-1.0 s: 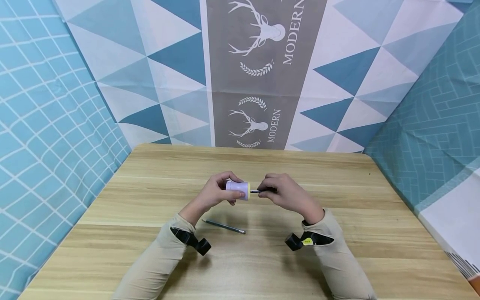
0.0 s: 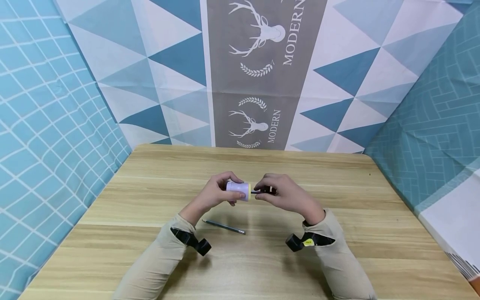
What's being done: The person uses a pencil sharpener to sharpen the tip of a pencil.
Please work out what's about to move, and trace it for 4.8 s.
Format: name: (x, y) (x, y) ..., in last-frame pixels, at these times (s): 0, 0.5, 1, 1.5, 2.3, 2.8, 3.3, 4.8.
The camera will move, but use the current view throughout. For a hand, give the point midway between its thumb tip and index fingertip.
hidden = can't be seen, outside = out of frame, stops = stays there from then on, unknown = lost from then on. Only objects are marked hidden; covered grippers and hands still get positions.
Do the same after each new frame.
black pencil: (260, 193) (261, 193) (261, 195) (261, 196) (286, 187) (293, 180) (296, 188) (293, 190)
right hand: (252, 196) (252, 197) (253, 198) (258, 199) (280, 189) (288, 181) (290, 187) (291, 188)

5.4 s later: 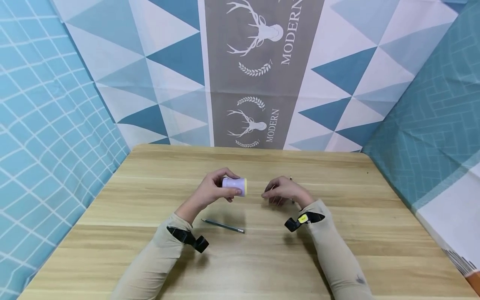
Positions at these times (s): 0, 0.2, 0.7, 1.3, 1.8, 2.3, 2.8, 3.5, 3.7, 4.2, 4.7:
purple pencil sharpener with yellow cap: (235, 186) (232, 184) (209, 168) (192, 162) (196, 163) (206, 167) (230, 183) (232, 186) (234, 189) stops
teal pencil: (223, 226) (223, 226) (223, 226) (222, 225) (229, 221) (258, 189) (270, 186) (263, 188) (260, 191) stops
left hand: (234, 188) (232, 184) (208, 169) (190, 161) (193, 162) (205, 168) (229, 183) (233, 187) stops
right hand: (260, 197) (252, 205) (241, 217) (231, 233) (236, 229) (264, 195) (279, 190) (268, 192) (262, 194) (246, 192) (245, 193)

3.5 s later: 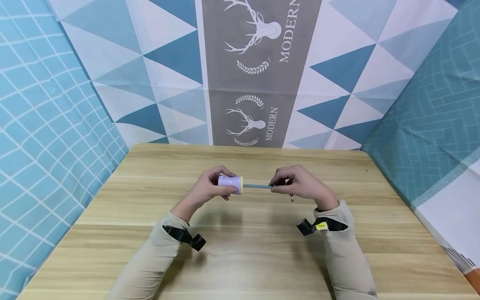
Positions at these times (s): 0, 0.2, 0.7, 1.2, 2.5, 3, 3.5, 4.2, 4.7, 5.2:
right hand: (267, 191) (261, 193) (244, 191) (243, 192) (252, 190) (249, 193) (251, 194) (247, 193) (247, 193) (247, 186)

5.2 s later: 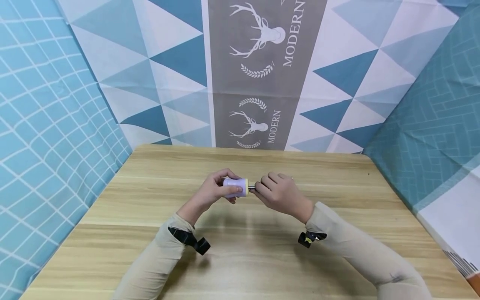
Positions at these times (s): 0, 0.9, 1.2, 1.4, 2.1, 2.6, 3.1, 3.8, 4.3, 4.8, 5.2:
purple pencil sharpener with yellow cap: (235, 187) (236, 190) (237, 190) (234, 187) (236, 192) (234, 189) (239, 190) (240, 195) stops
teal pencil: (259, 187) (259, 190) (261, 190) (258, 185) (259, 194) (259, 192) (262, 191) (264, 197) stops
left hand: (236, 187) (236, 190) (237, 191) (234, 188) (236, 194) (235, 191) (239, 191) (241, 197) stops
right hand: (251, 188) (249, 192) (248, 193) (247, 187) (250, 197) (247, 196) (255, 190) (255, 199) (255, 200) (256, 196) (252, 201)

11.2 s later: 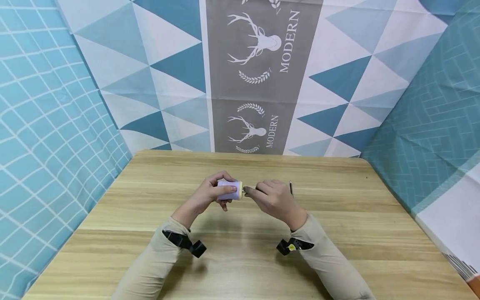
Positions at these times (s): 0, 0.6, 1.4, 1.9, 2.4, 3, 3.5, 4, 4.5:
right hand: (242, 192) (243, 197) (242, 193) (243, 193) (246, 199) (245, 196) (248, 195) stops

